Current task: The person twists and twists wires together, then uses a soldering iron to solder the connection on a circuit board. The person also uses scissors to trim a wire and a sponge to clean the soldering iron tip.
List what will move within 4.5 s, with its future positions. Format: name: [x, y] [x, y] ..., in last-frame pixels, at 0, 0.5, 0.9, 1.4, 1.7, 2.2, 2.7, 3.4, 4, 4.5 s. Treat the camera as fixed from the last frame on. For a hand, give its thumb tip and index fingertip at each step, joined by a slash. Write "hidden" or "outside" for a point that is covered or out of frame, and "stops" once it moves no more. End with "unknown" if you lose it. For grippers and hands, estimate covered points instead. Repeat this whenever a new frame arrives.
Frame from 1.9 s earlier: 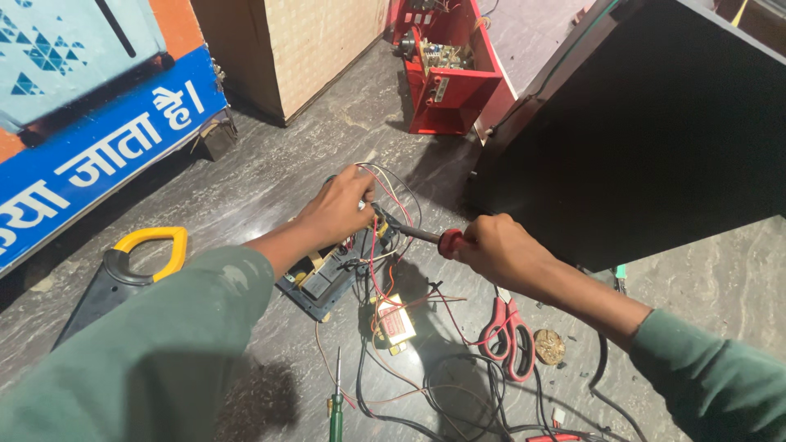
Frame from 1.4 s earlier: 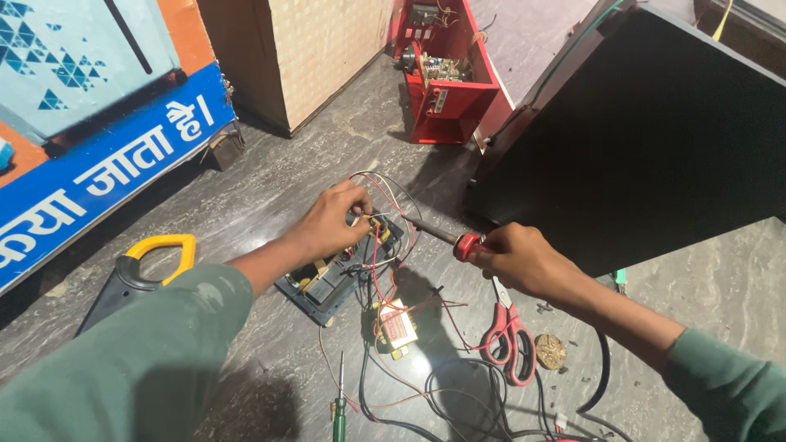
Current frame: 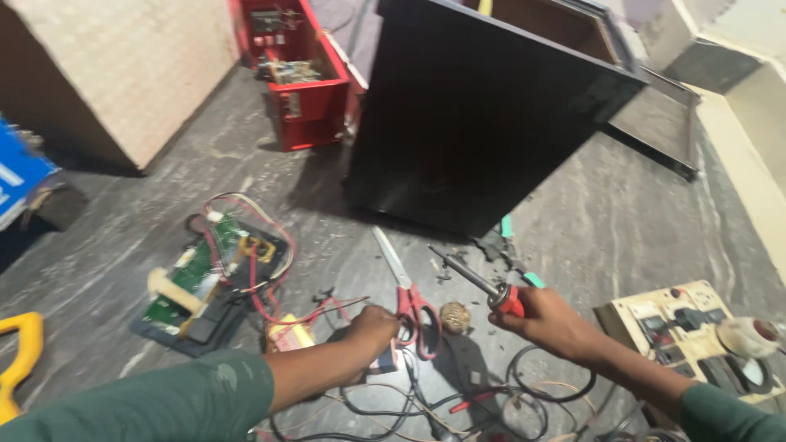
red-handled soldering iron: [505, 301] [555, 341] [519, 343] [519, 339] [529, 333] [526, 326] hidden hidden hidden hidden
green circuit board on black panel: [211, 285] [211, 285] [211, 285] [211, 285] [211, 285] [211, 285] [211, 285] [211, 285] [223, 292] [227, 286]
small flux box: [383, 357] hidden hidden hidden hidden [373, 282] stops
left hand: [395, 330]/[394, 331] [412, 310]/[409, 309] [393, 280]/[388, 276] [375, 276]/[375, 271] [370, 282]/[378, 274] [355, 211]/[342, 229] [342, 232]/[334, 251] [302, 213]/[298, 217] [287, 206]/[275, 206] [246, 208]/[228, 187]
right hand: [496, 318]/[510, 320] [550, 359]/[559, 350] [524, 365]/[530, 351] [535, 374]/[541, 363] [511, 342]/[517, 327] [412, 285]/[441, 290] [378, 277]/[409, 284] [357, 260]/[381, 268] [350, 248]/[378, 251] [366, 265]/[392, 259]

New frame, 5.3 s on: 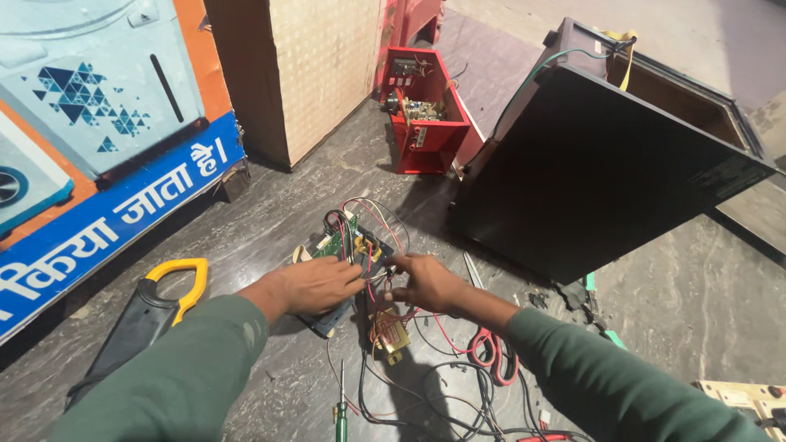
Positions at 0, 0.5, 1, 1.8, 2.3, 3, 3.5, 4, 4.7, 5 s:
green circuit board on black panel: [334, 273] [344, 283] [367, 252] stops
left hand: [340, 296]/[349, 286] [368, 268]/[369, 258] [429, 187]/[440, 205] [398, 184]/[459, 185] [447, 207]/[454, 161] [423, 103]/[446, 88] [360, 120]/[450, 117] [393, 38]/[441, 11] [400, 185]/[384, 148] [480, 165]/[437, 97]
right hand: [392, 294]/[391, 269] [435, 275]/[432, 275] [451, 226]/[445, 210] [395, 278]/[396, 200] [474, 161]/[410, 192] [484, 171]/[446, 201] [353, 236]/[344, 178] [483, 127]/[446, 138] [513, 107]/[591, 38] [544, 127]/[604, 81]

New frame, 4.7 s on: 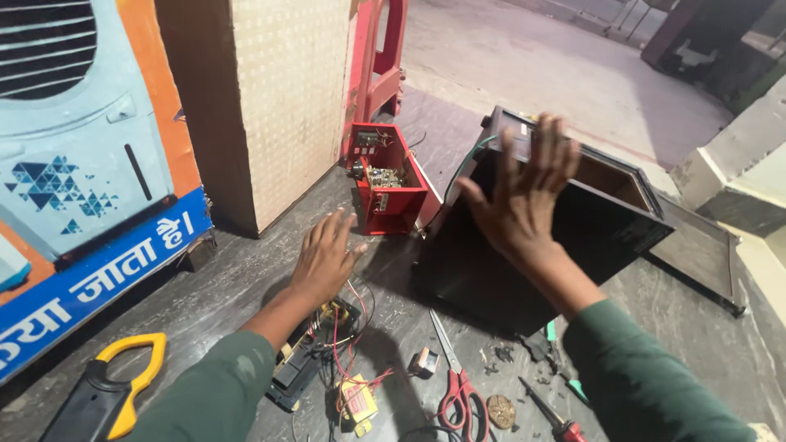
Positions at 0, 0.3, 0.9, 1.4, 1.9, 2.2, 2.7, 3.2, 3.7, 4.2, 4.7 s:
left hand: [364, 249]/[348, 214] [436, 230]/[393, 170] [502, 208]/[524, 152] [497, 90]/[506, 160] [444, 188]/[436, 258] [443, 181]/[436, 250] [436, 184]/[431, 252] stops
right hand: [458, 180]/[513, 128] [489, 194]/[534, 155] [525, 217]/[561, 157] [556, 143]/[531, 154] [548, 177]/[505, 247] [550, 174]/[508, 243] [542, 176]/[505, 244] [537, 177]/[502, 245] [533, 178]/[499, 247] stops

